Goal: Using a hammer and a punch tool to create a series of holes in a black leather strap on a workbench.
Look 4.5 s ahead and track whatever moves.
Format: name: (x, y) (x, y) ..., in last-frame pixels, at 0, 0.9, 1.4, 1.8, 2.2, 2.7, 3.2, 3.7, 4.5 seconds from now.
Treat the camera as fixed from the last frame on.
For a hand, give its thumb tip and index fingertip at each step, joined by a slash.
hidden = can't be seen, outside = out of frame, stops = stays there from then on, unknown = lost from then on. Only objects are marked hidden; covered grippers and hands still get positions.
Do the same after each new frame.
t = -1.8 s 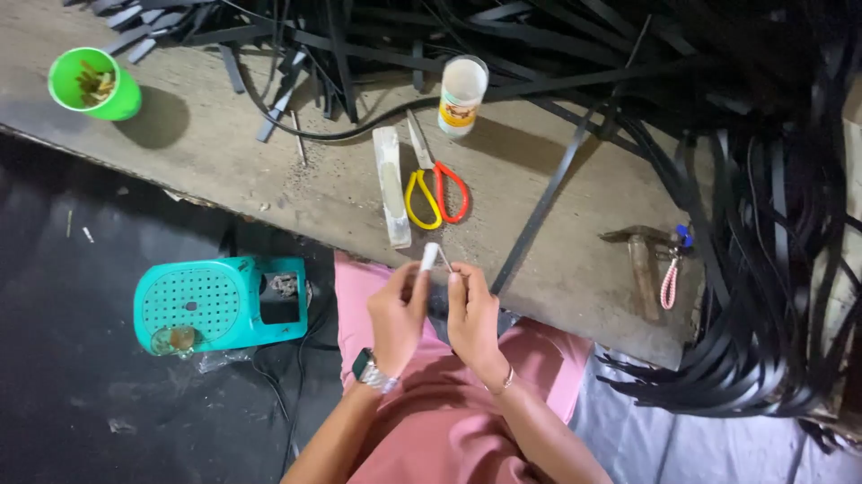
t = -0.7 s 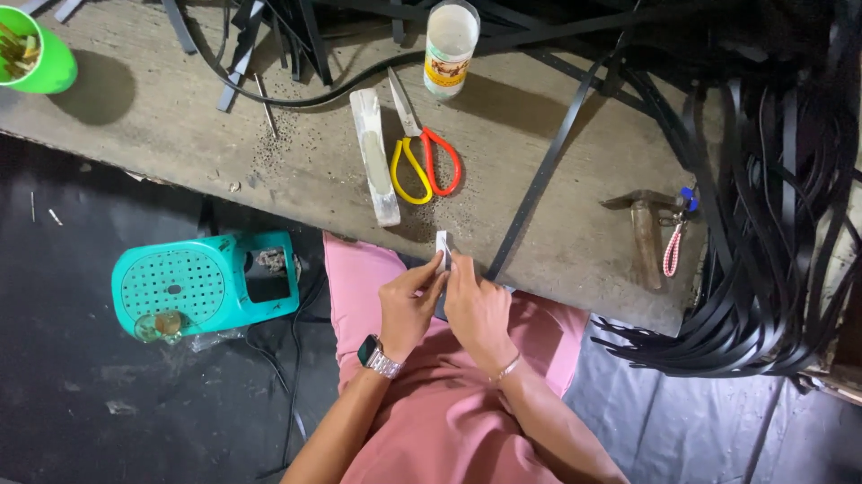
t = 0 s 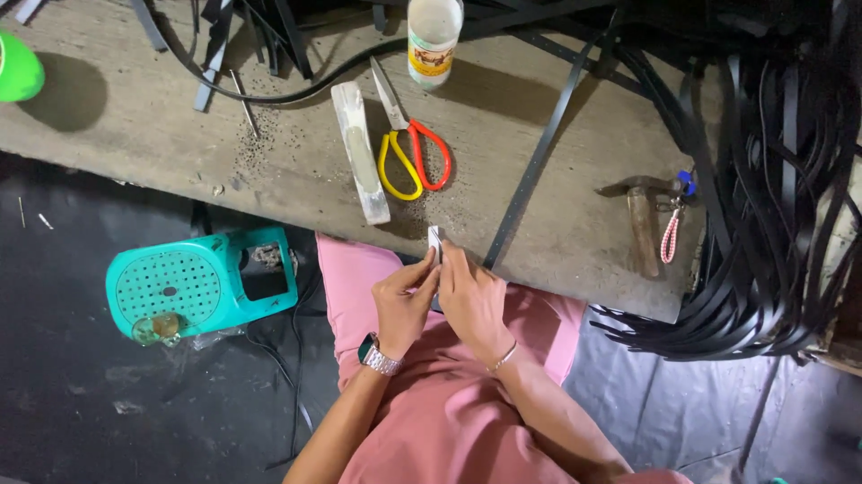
right hand: (448, 258)/(442, 245) (441, 259)/(444, 251) (450, 273)/(452, 268) (452, 268)/(450, 263) (444, 247)/(446, 242) (448, 264)/(443, 249) (454, 272)/(443, 249) (455, 265)/(456, 259) (458, 278)/(450, 266)

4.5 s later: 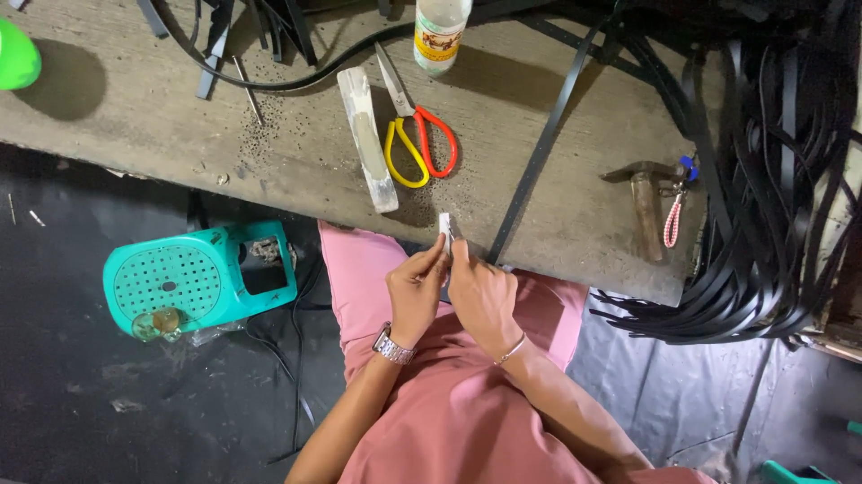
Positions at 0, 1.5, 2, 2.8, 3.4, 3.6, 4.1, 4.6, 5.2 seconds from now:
small white sharpening stone: (444, 227) (443, 226) (442, 226) (432, 220) (429, 207) stops
thin metal punch: (451, 233) (450, 233) (448, 229) (478, 245) (505, 244) (499, 249) (452, 228) (478, 214) (501, 200)
left hand: (446, 256)/(443, 235) (441, 257)/(439, 236) (440, 257)/(438, 236) (428, 244)/(427, 225) (488, 270)/(508, 256) (494, 271)/(510, 261) (462, 230)/(460, 220) (486, 216)/(486, 208) (503, 199)/(504, 196)
right hand: (466, 265)/(458, 254) (463, 255)/(457, 244) (452, 249)/(458, 248) (489, 255)/(479, 261) (514, 270)/(516, 253) (511, 279)/(521, 264) (467, 291)/(494, 248) (513, 248)/(525, 198) (512, 240)/(527, 195)

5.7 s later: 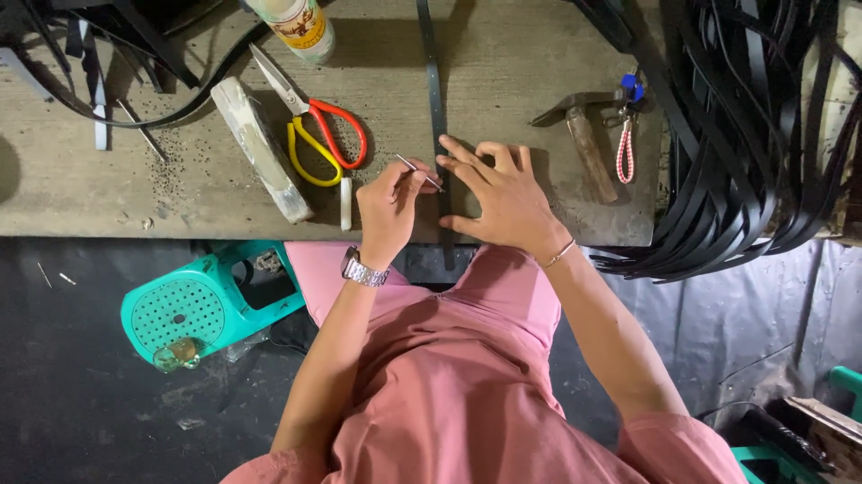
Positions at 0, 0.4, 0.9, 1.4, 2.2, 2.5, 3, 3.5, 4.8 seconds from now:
thin metal punch: (419, 172) (423, 174) (437, 184) (446, 182) (446, 181) (446, 181) (396, 161) (393, 162) (398, 167)
hammer with wooden handle: (583, 138) (583, 138) (583, 138) (568, 143) (541, 155) (553, 144) stops
left hand: (420, 170)/(426, 170) (423, 173)/(433, 174) (433, 186)/(443, 191) (434, 188)/(444, 189) (437, 186)/(447, 189) (436, 186)/(447, 190) (382, 164)/(396, 163) (380, 165)/(392, 164) (393, 166)/(403, 159)
right hand: (439, 222)/(441, 162) (439, 222)/(442, 161) (499, 163)/(509, 137) (549, 159)/(567, 149) (526, 169)/(553, 145) (459, 203)/(462, 162) (437, 218)/(441, 178) (441, 230)/(449, 196) (438, 220)/(470, 163)

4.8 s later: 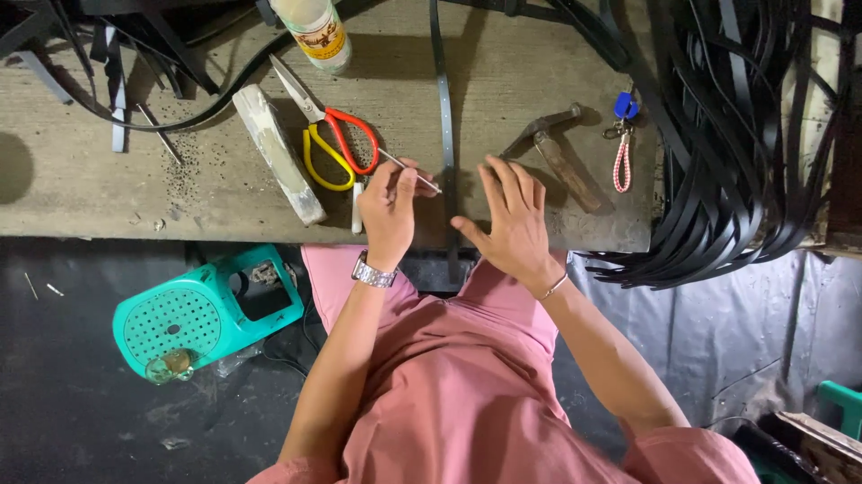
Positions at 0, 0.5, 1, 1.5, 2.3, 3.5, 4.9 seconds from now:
right hand: (449, 222)/(479, 169) (447, 200)/(447, 183) (462, 221)/(476, 231) (459, 208)/(465, 173) (497, 184)/(500, 200) (491, 193)/(501, 175) (502, 186)/(499, 192)

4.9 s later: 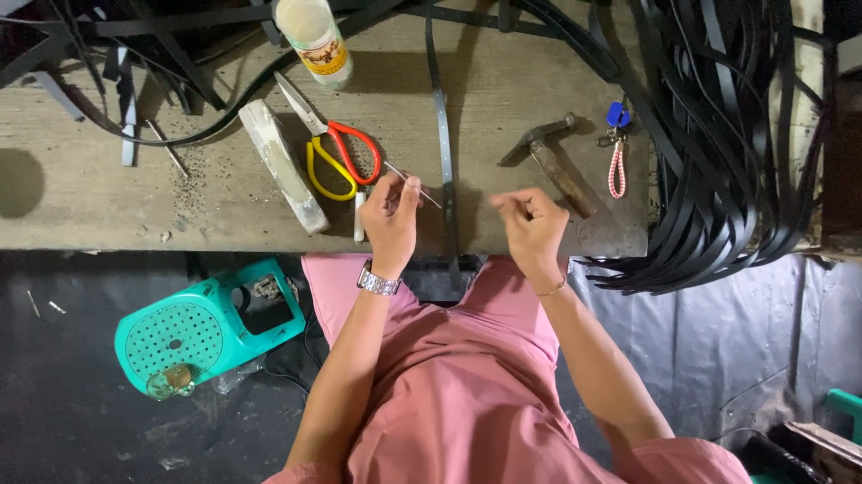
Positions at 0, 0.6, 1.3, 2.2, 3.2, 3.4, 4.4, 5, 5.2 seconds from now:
thin metal punch: (412, 184) (417, 184) (429, 184) (437, 185) (454, 195) (450, 192) (427, 182) (439, 185) (446, 190)
hammer with wooden handle: (551, 161) (551, 161) (551, 161) (551, 161) (494, 204) (539, 170) (537, 163) stops
left hand: (411, 182)/(413, 182) (417, 181)/(418, 179) (431, 182)/(433, 185) (441, 192)/(446, 196) (445, 196)/(452, 205) (446, 198)/(449, 205) (429, 179)/(435, 188) (441, 187)/(446, 195) (444, 197)/(450, 201)
right hand: (500, 193)/(497, 199) (444, 225)/(454, 184) (442, 233)/(453, 193) (511, 183)/(520, 160) (484, 225)/(505, 215) (520, 184)/(540, 178) (440, 242)/(454, 190) (442, 243)/(457, 194) (450, 237)/(463, 191)

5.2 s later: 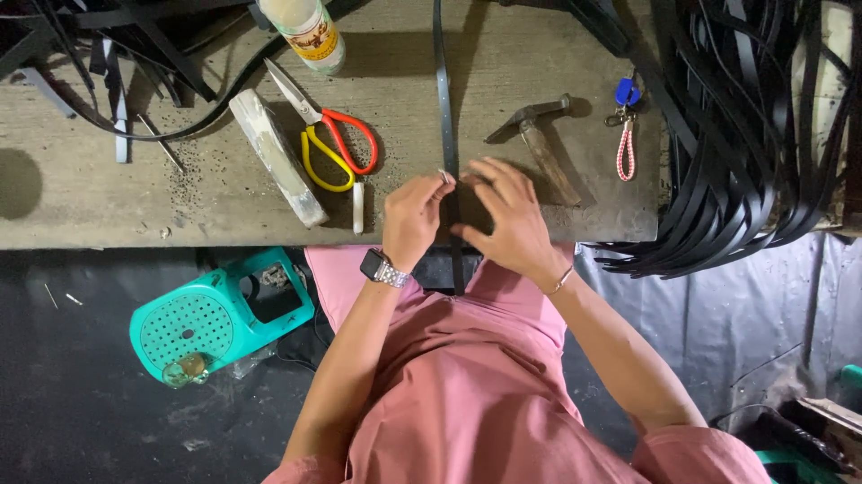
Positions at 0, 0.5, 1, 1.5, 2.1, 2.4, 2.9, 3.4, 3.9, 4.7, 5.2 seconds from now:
thin metal punch: (446, 177) (455, 183) (457, 186) (459, 185) (453, 179) (415, 168) (432, 173) (437, 175) (440, 179) (442, 177) (434, 175)
hammer with wooden handle: (541, 147) (540, 150) (567, 205) (524, 200) (551, 146) stops
left hand: (444, 185)/(451, 190) (446, 188)/(453, 190) (445, 189)/(455, 191) (445, 189)/(456, 192) (445, 187)/(454, 192) (414, 168)/(428, 178) (433, 174)/(441, 183) (437, 175)/(445, 185) (439, 181)/(449, 189) (442, 178)/(446, 166) (430, 174)/(433, 164)
right hand: (452, 227)/(463, 178) (534, 174)/(551, 156) (553, 224)/(564, 225) (503, 223)/(521, 213) (472, 199)/(480, 164) (448, 221)/(448, 176) (442, 232)/(455, 180) (446, 230)/(454, 178) stops

